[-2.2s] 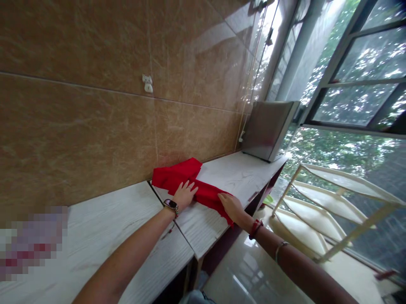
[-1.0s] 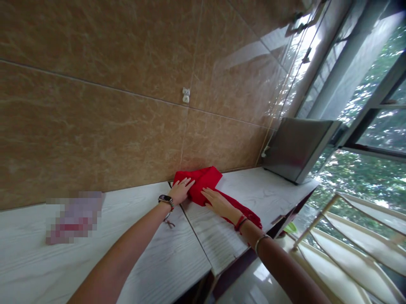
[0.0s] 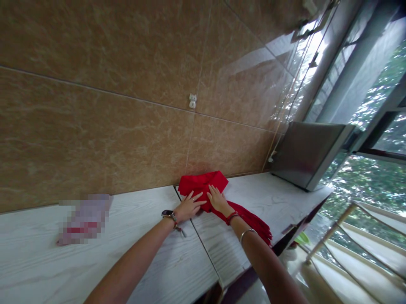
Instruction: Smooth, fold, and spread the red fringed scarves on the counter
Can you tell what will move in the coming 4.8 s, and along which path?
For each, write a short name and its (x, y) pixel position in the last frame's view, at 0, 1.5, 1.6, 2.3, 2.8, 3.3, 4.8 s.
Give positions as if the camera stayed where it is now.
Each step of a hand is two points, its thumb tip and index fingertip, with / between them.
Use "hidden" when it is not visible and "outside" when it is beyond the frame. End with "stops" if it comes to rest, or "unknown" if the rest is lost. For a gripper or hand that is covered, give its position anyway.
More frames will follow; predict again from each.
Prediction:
left hand: (200, 207)/(206, 203) (165, 226)/(169, 212) (150, 239)/(156, 224) (168, 214)/(174, 206) unknown
right hand: (209, 192)/(209, 184) (181, 218)/(181, 205) (169, 219)/(171, 206) (206, 180)/(204, 176) (214, 181)/(212, 178) (218, 174)/(218, 171) (193, 194)/(191, 186)

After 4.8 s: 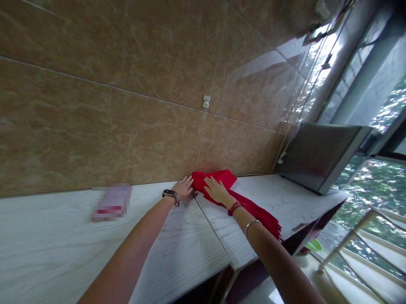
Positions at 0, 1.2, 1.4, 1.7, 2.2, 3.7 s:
left hand: (192, 189)/(194, 181) outside outside outside outside outside
right hand: (205, 188)/(203, 180) (64, 223)/(74, 207) outside outside outside outside

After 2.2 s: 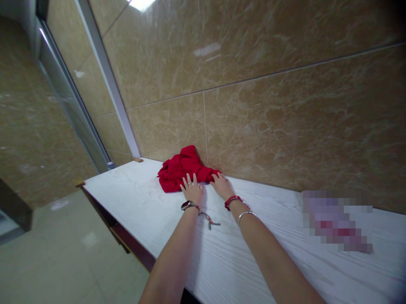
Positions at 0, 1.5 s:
red fringed scarf: (180, 167) (191, 176)
left hand: (200, 185)/(194, 174) (199, 176)/(190, 168)
right hand: (211, 182)/(212, 176) (236, 201)/(232, 202)

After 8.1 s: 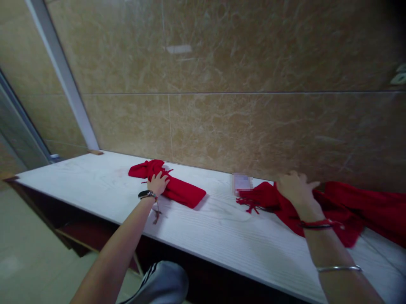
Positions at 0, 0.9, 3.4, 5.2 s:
red fringed scarf: (298, 211) (246, 199) (296, 212) (284, 209)
red fringed scarf: (170, 185) (149, 161) (162, 161) (162, 161)
left hand: (166, 178)/(165, 173) (149, 167)/(148, 160) (270, 194)/(267, 182) (262, 195)/(262, 178)
right hand: (275, 179)/(271, 174) (166, 170)/(171, 163) (278, 198)/(277, 200) (313, 199)/(312, 195)

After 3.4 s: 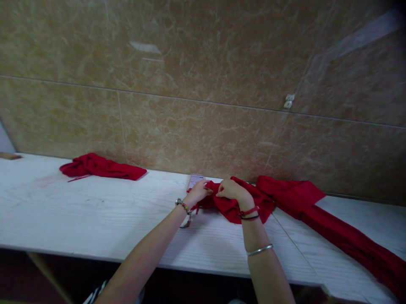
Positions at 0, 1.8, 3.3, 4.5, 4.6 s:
red fringed scarf: (233, 205) (226, 204) (198, 208) (204, 192) (204, 196)
left hand: (214, 192)/(213, 182) (204, 194)/(205, 179) (183, 168)/(189, 162) (158, 154)/(158, 159) (159, 154)/(160, 159)
right hand: (218, 195)/(218, 196) (245, 192)/(245, 190) (191, 173)/(190, 174) (234, 161)/(233, 163) (228, 165)/(227, 168)

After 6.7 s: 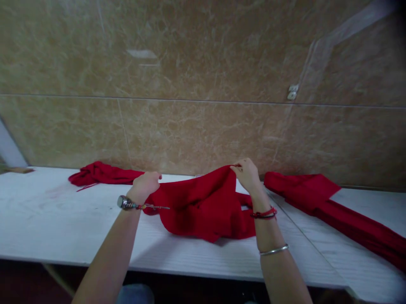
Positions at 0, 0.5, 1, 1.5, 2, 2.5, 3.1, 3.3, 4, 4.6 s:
red fringed scarf: (204, 207) (208, 209) (207, 208) (205, 206) (200, 203) (195, 206) (188, 199) (185, 200) (182, 203) (179, 186)
left hand: (161, 182)/(165, 180) (206, 175)/(209, 172) (203, 169)/(204, 169) (197, 164)/(195, 165) (179, 151)/(176, 152) (174, 151)/(172, 154) (151, 150)/(148, 153) (149, 152)/(145, 155) (183, 170)/(185, 170) (129, 142)/(132, 148)
right hand: (232, 165)/(232, 168) (213, 171)/(212, 173) (210, 177)/(211, 175) (204, 175)/(204, 175) (209, 176)/(206, 179) (196, 181)/(195, 182) (216, 193)/(216, 196) (217, 200)/(220, 203) (196, 172)/(194, 172) (217, 165)/(210, 161)

